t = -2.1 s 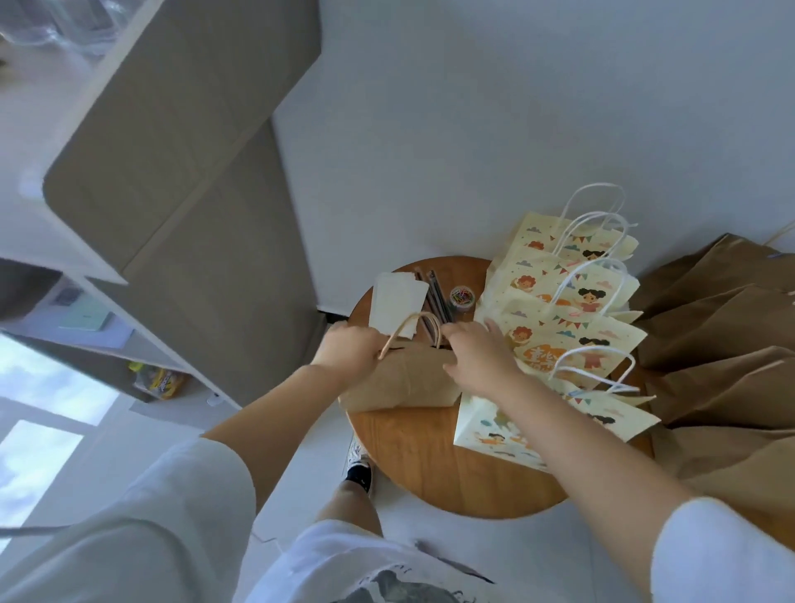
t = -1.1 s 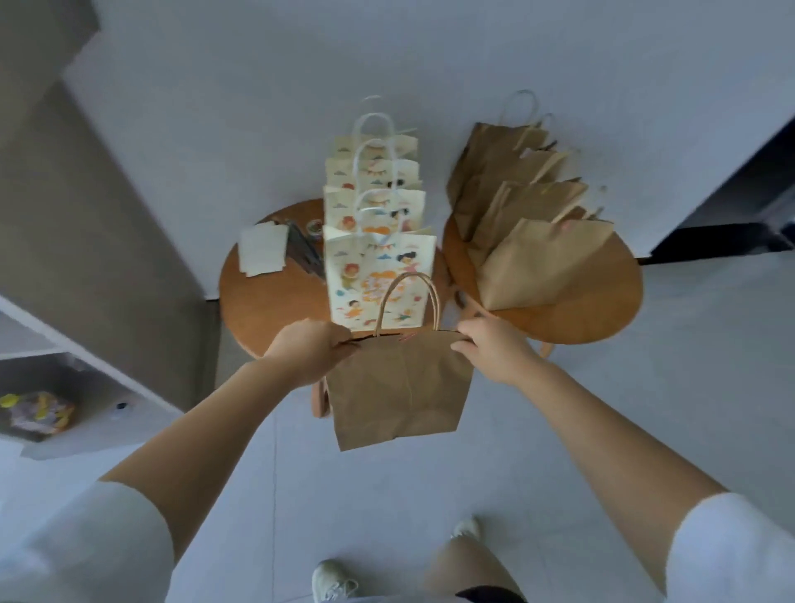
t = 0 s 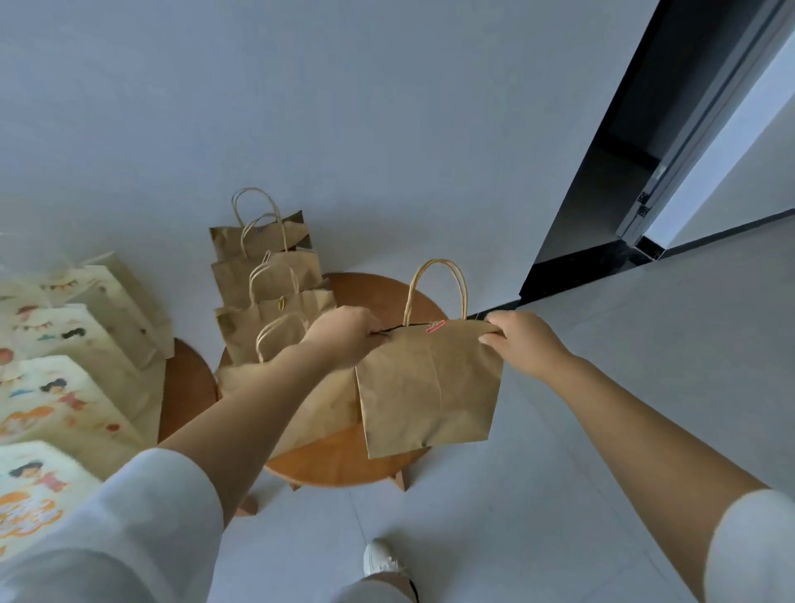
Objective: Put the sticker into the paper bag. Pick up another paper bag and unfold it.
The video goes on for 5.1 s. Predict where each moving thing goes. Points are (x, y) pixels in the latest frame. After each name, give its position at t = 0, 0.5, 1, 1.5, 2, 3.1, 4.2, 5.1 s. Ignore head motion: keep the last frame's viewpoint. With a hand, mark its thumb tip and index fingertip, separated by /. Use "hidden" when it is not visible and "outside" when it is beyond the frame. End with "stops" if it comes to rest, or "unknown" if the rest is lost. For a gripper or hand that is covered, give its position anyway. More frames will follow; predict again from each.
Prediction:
brown paper bag: (429, 385) (404, 260) (364, 228) (353, 235) (347, 227) stops
left hand: (386, 332)/(364, 346) (366, 226)/(356, 239) (316, 214)/(318, 225) (305, 222)/(312, 228) (327, 213)/(316, 209) outside unknown
right hand: (484, 334)/(503, 341) (440, 224)/(451, 232) (388, 207)/(400, 204) (370, 212)/(376, 220) (357, 207)/(348, 204) outside unknown

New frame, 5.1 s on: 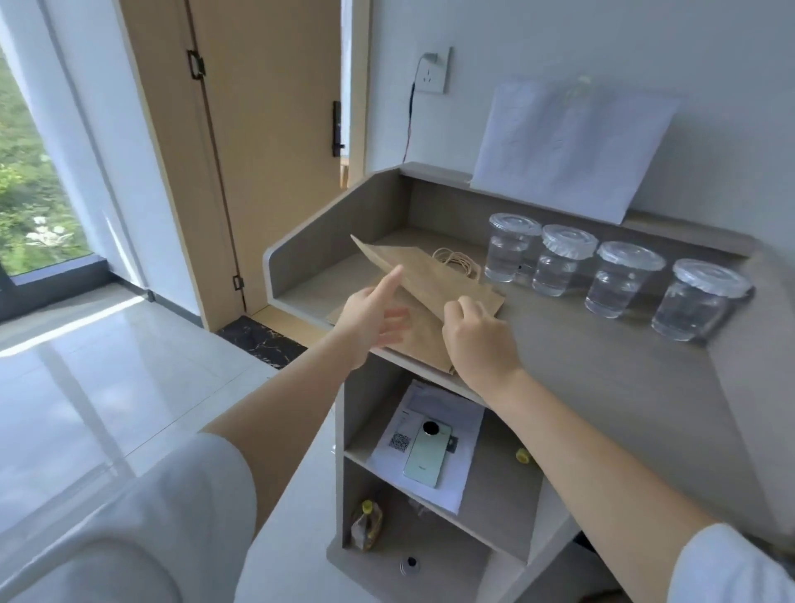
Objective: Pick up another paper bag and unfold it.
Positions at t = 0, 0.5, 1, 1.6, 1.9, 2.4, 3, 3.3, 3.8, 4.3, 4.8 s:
brown paper bag: (429, 281) (493, 345) (621, 578) outside outside outside outside outside outside outside outside
left hand: (403, 268)/(399, 290) (466, 451)/(481, 386) (564, 493)/(514, 396) (724, 552)/(731, 544) outside outside outside outside outside outside outside
right hand: (467, 353)/(460, 340) (514, 340)/(529, 359) outside outside outside outside outside outside outside outside outside

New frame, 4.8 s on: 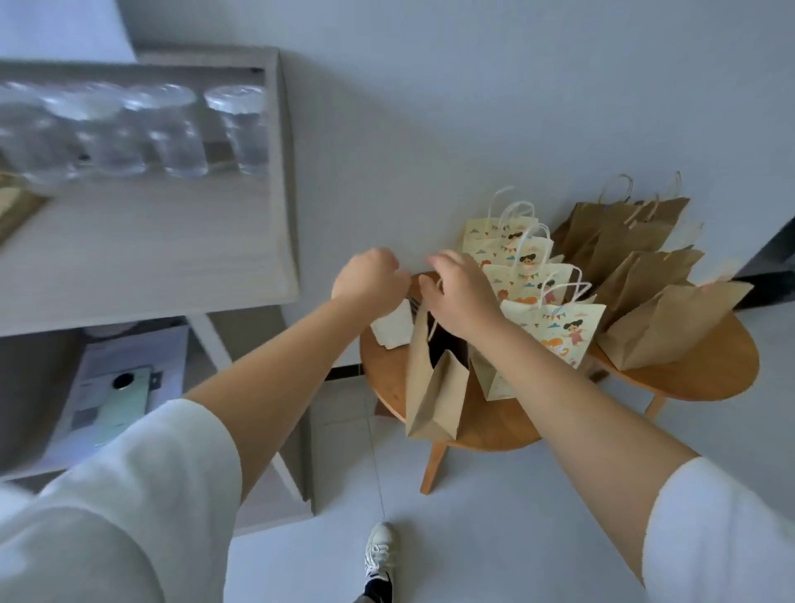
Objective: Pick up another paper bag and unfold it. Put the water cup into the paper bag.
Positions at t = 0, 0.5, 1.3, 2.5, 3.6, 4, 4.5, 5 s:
brown paper bag: (435, 379) (435, 379) (435, 379) (435, 379) (445, 340) (443, 340) (433, 334) (438, 346)
lidded clear plastic water cup: (242, 127) (242, 127) (231, 106) (360, 362) (524, 259) (476, 270) (474, 309) (438, 345)
left hand: (397, 270)/(393, 281) (180, 179)/(177, 175) (271, 155)/(243, 130) (389, 418)/(362, 375) (464, 362)/(419, 331) (455, 357)/(419, 307) (405, 318)/(409, 300) (435, 343)/(413, 311)
right hand: (424, 271)/(426, 254) (237, 177)/(240, 151) (210, 113)/(242, 90) (330, 401)/(343, 292) (511, 274)/(515, 226) (466, 284)/(466, 242) (479, 336)/(445, 289) (440, 364)/(430, 331)

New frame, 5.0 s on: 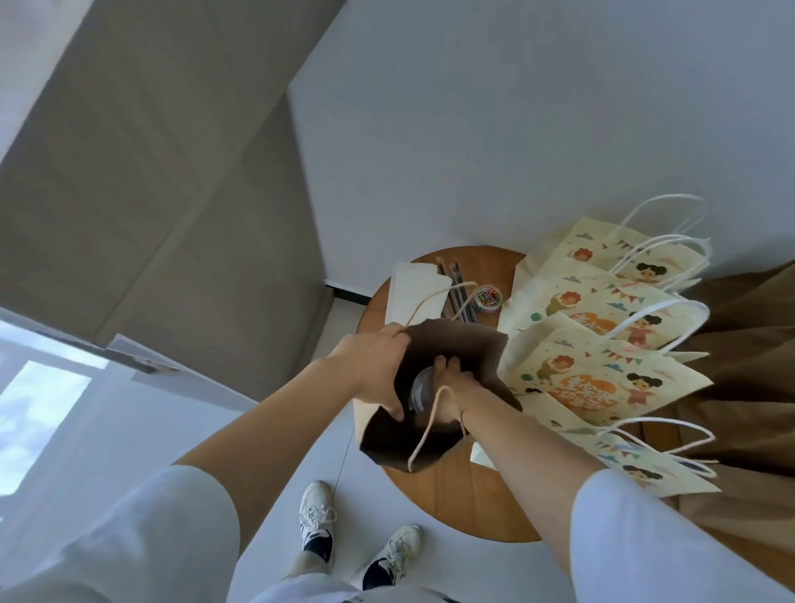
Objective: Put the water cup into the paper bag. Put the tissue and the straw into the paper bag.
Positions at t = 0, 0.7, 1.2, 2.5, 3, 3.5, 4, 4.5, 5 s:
brown paper bag: (425, 393) (424, 383) (426, 400) (426, 400) (426, 400) (425, 404) (426, 412) (432, 399) (421, 397)
white tissue: (416, 293) (416, 293) (416, 293) (437, 267) (465, 248) (564, 321) (429, 394) hidden hidden
wrapped black straw: hidden hidden (458, 301) (442, 265) (462, 248) (598, 349) (435, 417) hidden hidden
left hand: (406, 407)/(410, 336) (389, 331)/(402, 333) (402, 294)/(401, 290) (439, 263)/(446, 259) (463, 251)/(467, 255) (406, 357)/(415, 355) (418, 428)/(385, 354) (398, 414)/(376, 323) (386, 362)/(391, 372)
right hand: (414, 419)/(435, 358) (432, 351)/(437, 358) (468, 290)/(468, 295) (435, 284)/(448, 284) (471, 227)/(481, 202) (593, 295)/(637, 327) (442, 385)/(436, 376) (503, 373)/(498, 336) (489, 383)/(493, 367)

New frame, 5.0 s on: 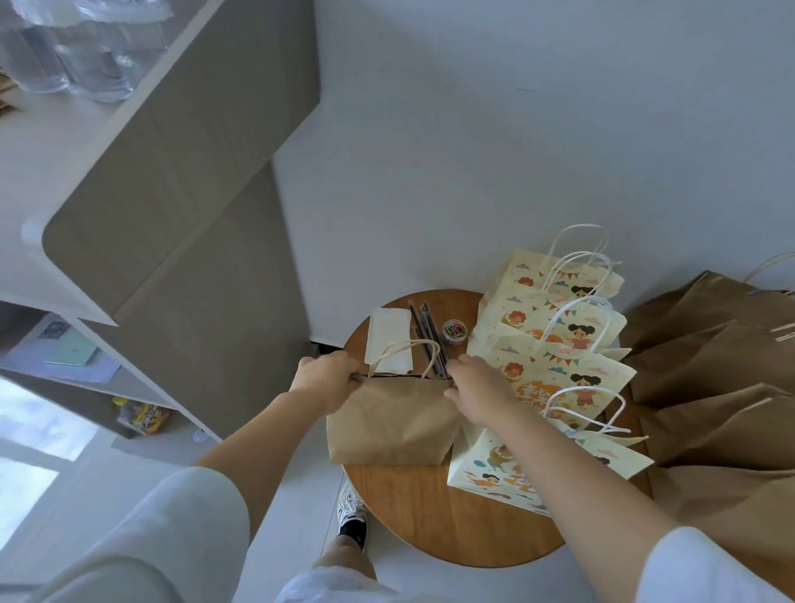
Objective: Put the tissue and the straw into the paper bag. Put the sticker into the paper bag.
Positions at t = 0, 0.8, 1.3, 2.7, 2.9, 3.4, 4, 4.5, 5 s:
brown paper bag: (394, 418) (389, 386) (381, 381) (412, 413) stops
red paper clip: hidden hidden hidden hidden hidden hidden (427, 285) (463, 361) hidden
left hand: (354, 371)/(359, 382) (386, 335)/(381, 347) (385, 331)/(382, 336) (410, 314)/(408, 327) (410, 319)/(411, 333) (409, 321)/(412, 332) (423, 281)/(428, 282) (380, 388)/(401, 353) (416, 364)/(409, 376)
right hand: (444, 383)/(448, 371) (436, 385)/(481, 335) (430, 370)/(453, 317) (456, 322)/(453, 329) (458, 330)/(456, 336) (457, 327)/(452, 327) (427, 285)/(423, 287) (473, 354)/(466, 365) (436, 375)/(427, 378)

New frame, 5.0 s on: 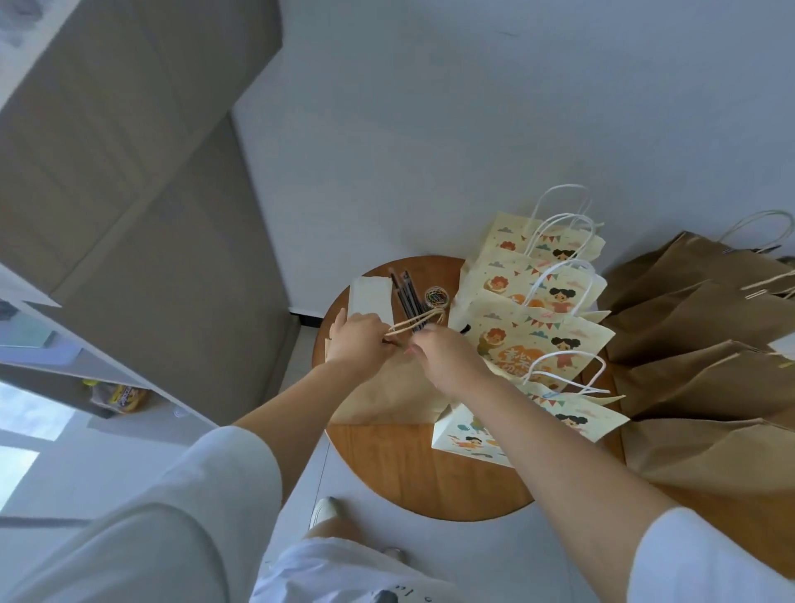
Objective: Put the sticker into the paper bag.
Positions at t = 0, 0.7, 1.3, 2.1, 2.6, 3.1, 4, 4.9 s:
brown paper bag: (395, 385) (388, 382) (384, 383) outside outside outside outside outside
left hand: (397, 334)/(390, 346) (396, 329)/(390, 340) (386, 337)/(371, 348) outside/(482, 567) outside outside outside outside
right hand: (418, 344)/(409, 348) (405, 326)/(396, 326) (422, 361)/(416, 351) outside outside outside outside outside

